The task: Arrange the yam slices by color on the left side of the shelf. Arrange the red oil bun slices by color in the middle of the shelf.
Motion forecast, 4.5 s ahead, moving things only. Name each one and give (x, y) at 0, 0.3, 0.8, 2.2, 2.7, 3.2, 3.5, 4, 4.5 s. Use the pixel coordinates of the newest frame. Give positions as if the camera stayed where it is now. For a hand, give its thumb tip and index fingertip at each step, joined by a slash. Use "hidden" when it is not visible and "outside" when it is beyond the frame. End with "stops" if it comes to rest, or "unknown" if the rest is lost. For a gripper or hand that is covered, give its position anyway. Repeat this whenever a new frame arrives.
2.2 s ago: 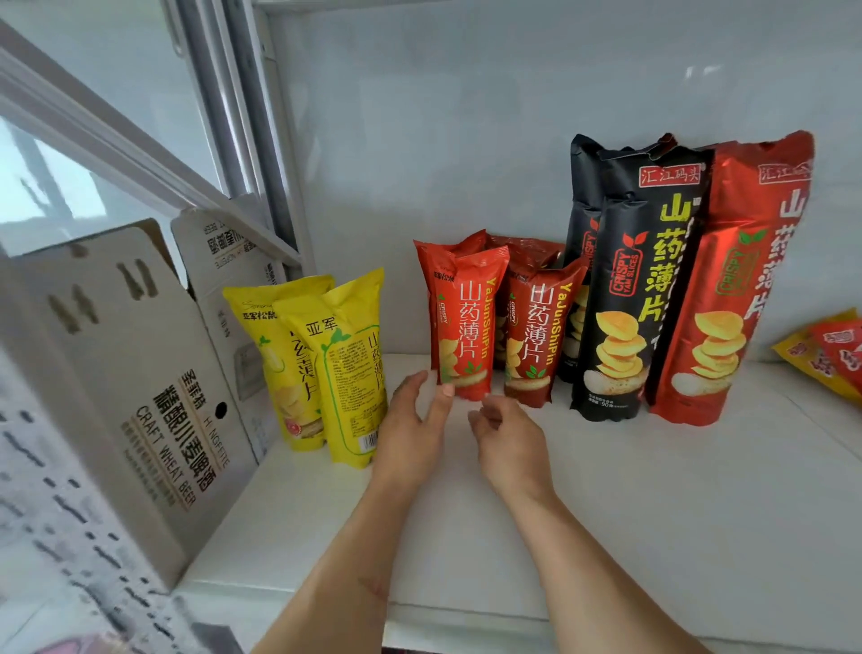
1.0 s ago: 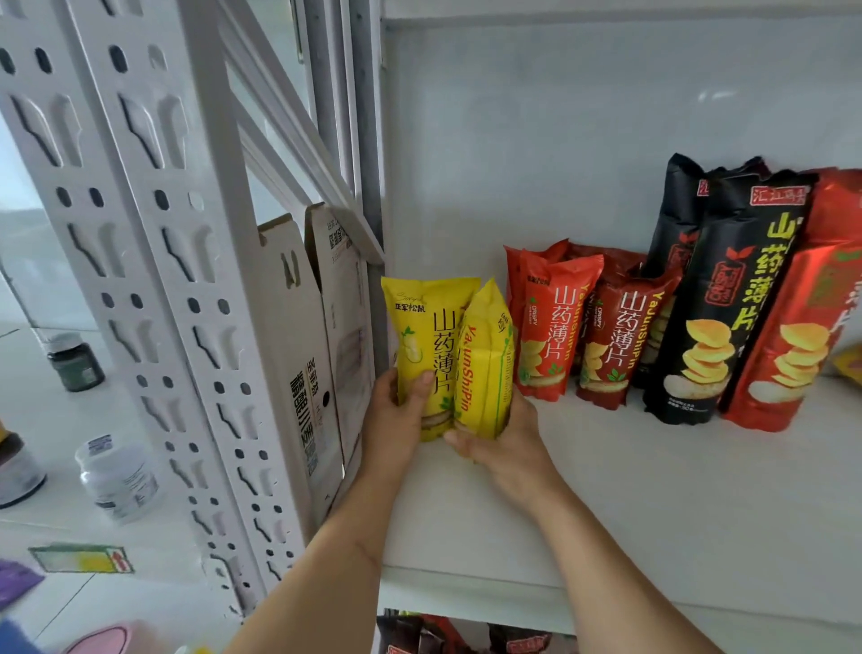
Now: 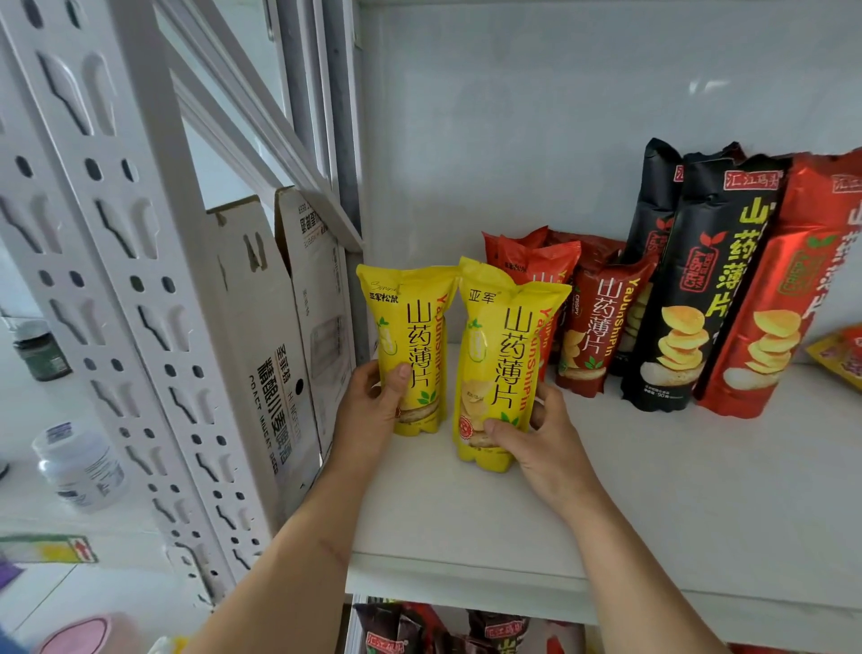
yellow yam slice bag: (411, 345) (412, 344) (411, 335) (438, 251) (442, 243) (445, 240) (445, 240) (445, 240) hidden
yellow yam slice bag: (501, 367) (500, 374) (466, 377) (452, 321) (454, 308) (453, 307) (452, 310) (452, 310) hidden
left hand: (405, 368)/(396, 362) (409, 367)/(400, 364) (393, 356)/(411, 348) (453, 333)/(426, 299) (459, 324)/(429, 294) (451, 326)/(411, 311) (452, 384)/(437, 368) (734, 473)/(714, 467) outside
right hand: (484, 433)/(511, 385) (486, 444)/(506, 396) (439, 443)/(469, 380) (441, 373)/(465, 357) (448, 354)/(467, 344) (447, 361)/(472, 360) (504, 394)/(507, 386) (846, 474)/(836, 471) outside

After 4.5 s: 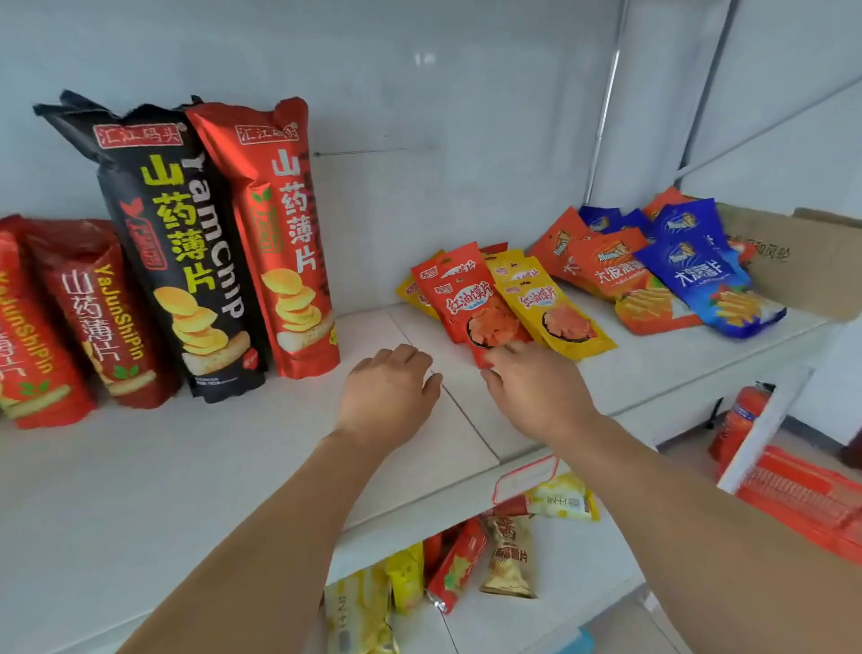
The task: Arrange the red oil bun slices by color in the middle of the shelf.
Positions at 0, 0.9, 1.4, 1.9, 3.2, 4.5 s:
pair of red bun slice packets: (474, 307) (490, 333) (485, 335) (477, 319) (457, 323) (433, 272)
red bun slice packet: hidden hidden hidden (537, 246) (527, 275) (518, 302)
left hand: (429, 381)/(416, 380) (478, 290)/(440, 305) (491, 283)/(478, 290) (485, 264)/(480, 273) (458, 287)/(452, 291) (435, 274)/(448, 280)
right hand: (492, 379)/(501, 377) (534, 288)/(542, 304) (529, 274)/(527, 282) (519, 265)/(513, 270) (528, 266)/(523, 278) (512, 271)/(518, 285)

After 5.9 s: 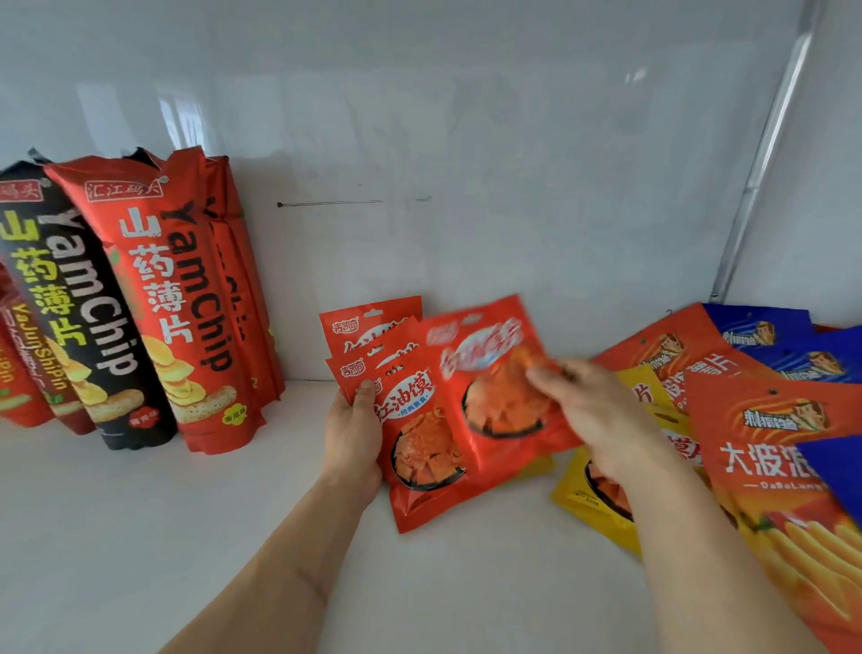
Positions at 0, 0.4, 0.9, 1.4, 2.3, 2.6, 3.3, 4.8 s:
pair of red bun slice packets: (377, 344) (378, 335) (342, 319) (322, 358) (319, 371) stops
red bun slice packet: (424, 442) (399, 376) (365, 346) (311, 391) (306, 395) (306, 395) (306, 395) hidden
red bun slice packet: (496, 388) (452, 455) (397, 448) (291, 482) (286, 489) stops
yellow bun slice packet: (366, 390) (366, 390) (366, 390) (366, 390) (366, 390) (366, 390) (424, 380) (438, 359)
yellow bun slice packet: (473, 404) (473, 404) (473, 404) (473, 404) (473, 404) (468, 426) (485, 434) (508, 429)
left hand: (372, 378)/(383, 375) (362, 359)/(381, 367) (353, 354)/(351, 349) (303, 395)/(299, 390) (395, 401)/(386, 372) (431, 391)/(388, 413) (417, 373)/(384, 396) (433, 350)/(456, 373)
right hand: (522, 368)/(525, 380) (469, 429)/(487, 444) (411, 406)/(455, 383) (310, 449)/(345, 446) (469, 394)/(501, 387) (479, 415)/(516, 400) (487, 428)/(507, 398) (528, 391)/(525, 398)

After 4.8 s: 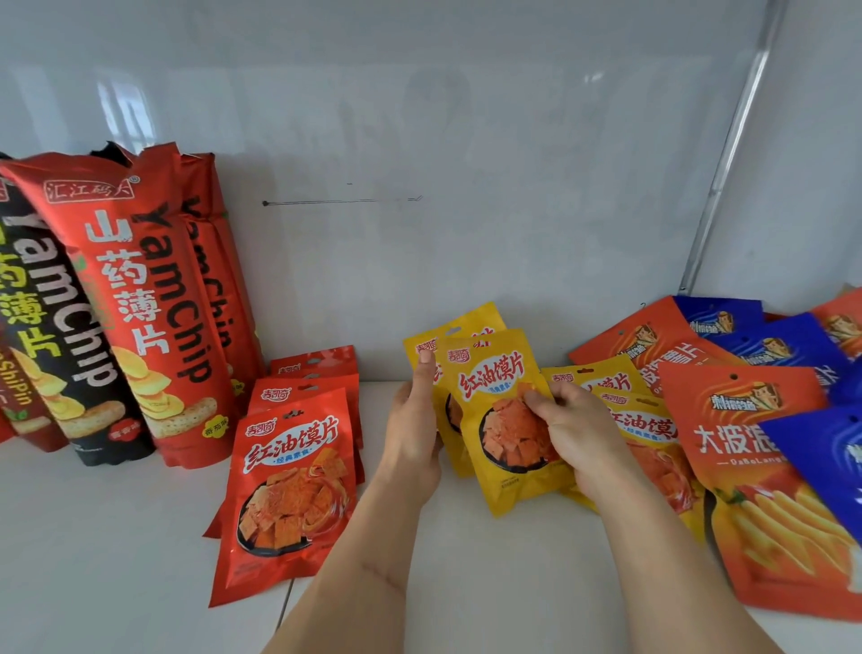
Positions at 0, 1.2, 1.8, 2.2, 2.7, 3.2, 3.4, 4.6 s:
yellow bun slice packet: (447, 357) (436, 331) (423, 322) (448, 313) (440, 312) (428, 308) (418, 308) (438, 298)
yellow bun slice packet: (506, 421) (467, 419) (445, 381) (462, 351) (454, 348) (444, 344) (435, 342) (456, 329)
yellow bun slice packet: (653, 458) (617, 455) (520, 460) (495, 460) (494, 452) (489, 446) (483, 441) (470, 363)
yellow bun slice packet: (599, 380) (599, 380) (599, 380) (599, 380) (601, 414) (583, 425) (589, 417) (506, 464)
left hand: (434, 349)/(453, 369) (419, 371)/(428, 367) (417, 365)/(422, 374) (444, 359)/(448, 366) (442, 370)/(446, 366) (429, 366)/(435, 363) (423, 365)/(428, 364) (440, 341)/(436, 352)
right hand: (523, 384)/(520, 390) (585, 449)/(691, 432) (522, 459)/(546, 394) (494, 454)/(521, 390) (597, 411)/(632, 406) (566, 419)/(639, 405) (567, 413)/(622, 401) (488, 457)/(503, 430)

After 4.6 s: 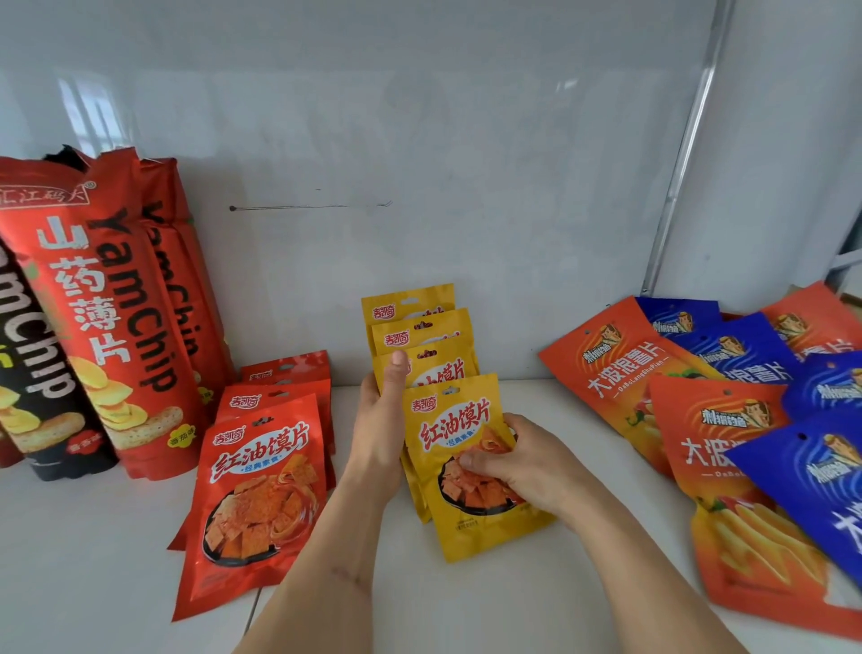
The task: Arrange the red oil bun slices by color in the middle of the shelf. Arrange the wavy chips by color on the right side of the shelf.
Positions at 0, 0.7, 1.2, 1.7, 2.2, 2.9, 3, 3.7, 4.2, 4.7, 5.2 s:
yellow bun slice packet: (408, 302) (405, 313) (383, 347) (374, 356) stops
yellow bun slice packet: (423, 333) (413, 340) (399, 370) (415, 384) stops
yellow bun slice packet: (438, 367) (418, 364) (409, 389) hidden hidden hidden hidden hidden hidden hidden hidden
yellow bun slice packet: (471, 465) (437, 462) (411, 472) (425, 485) stops
blue wavy chip bag: (811, 492) (811, 492) (811, 492) (811, 492) (811, 492) outside outside (763, 451) (640, 400) (623, 339) (635, 290)
blue wavy chip bag: (828, 387) (828, 387) (828, 387) (828, 387) (828, 387) outside (830, 385) (848, 493) (811, 369) (674, 425) (671, 406)
left hand: (407, 346)/(405, 356) (412, 385)/(407, 378) (394, 400)/(361, 386) (415, 381)/(388, 353) (694, 437)/(660, 405) (779, 441)/(715, 421) (763, 434)/(736, 432) (660, 385)/(658, 395) (574, 360)/(582, 368) (645, 359)/(627, 361) (643, 338)/(631, 345)
right hand: (456, 458)/(471, 432) (449, 418)/(464, 417) (427, 431)/(454, 436) (465, 418)/(492, 417) (836, 445)/(840, 441) outside outside (856, 412)/(836, 404) outside (744, 377)/(751, 392) (722, 362)/(709, 375)

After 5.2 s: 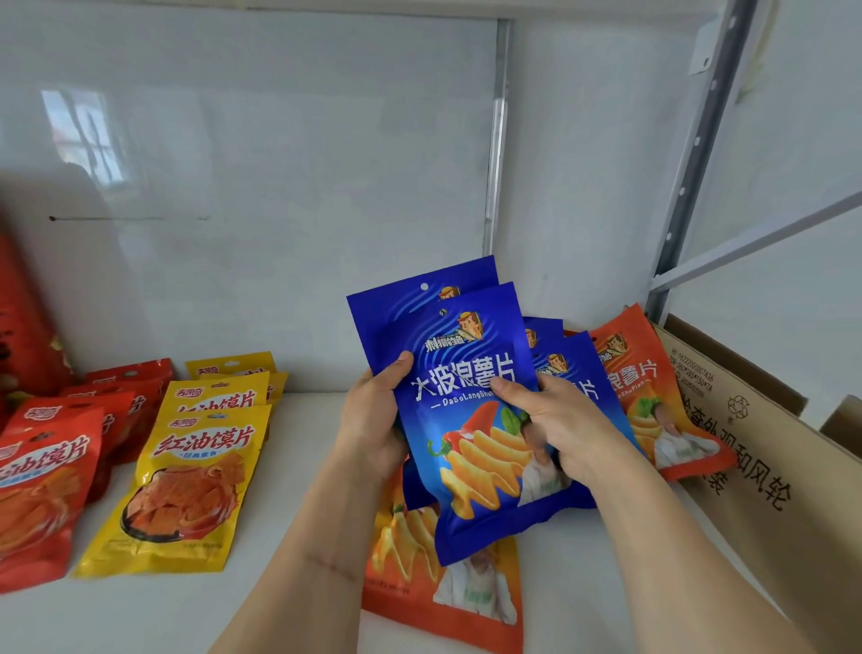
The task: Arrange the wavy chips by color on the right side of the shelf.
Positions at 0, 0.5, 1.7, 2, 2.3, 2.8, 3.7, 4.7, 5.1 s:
blue wavy chip bag: (404, 307) (425, 292) (353, 287) (367, 277) (370, 280) (359, 286) (337, 283) (324, 303) (298, 245)
blue wavy chip bag: (474, 421) (479, 410) (424, 375) (405, 357) (416, 312) (411, 305) (386, 301) (379, 310) (357, 260)
blue wavy chip bag: (579, 378) (579, 378) (618, 330) (518, 403) (480, 424) (467, 418) (443, 405) (397, 340) (372, 287)
blue wavy chip bag: (541, 334) (541, 334) (541, 334) (541, 334) (541, 334) (541, 334) (578, 333) (471, 445) (411, 424)
left hand: (417, 354)/(422, 360) (446, 393)/(445, 392) (386, 369)/(376, 372) (391, 367)/(386, 367) (382, 360)/(387, 366) (402, 370)/(383, 372) (380, 366)/(363, 368) (408, 372)/(365, 370) (359, 350)/(336, 343)
right hand: (486, 379)/(492, 391) (499, 374)/(509, 381) (633, 312)/(649, 324) (532, 374)/(543, 379) (486, 393)/(497, 391) (521, 360)/(534, 379) (576, 344)/(589, 351) (462, 412)/(492, 412) (413, 386)/(434, 373)

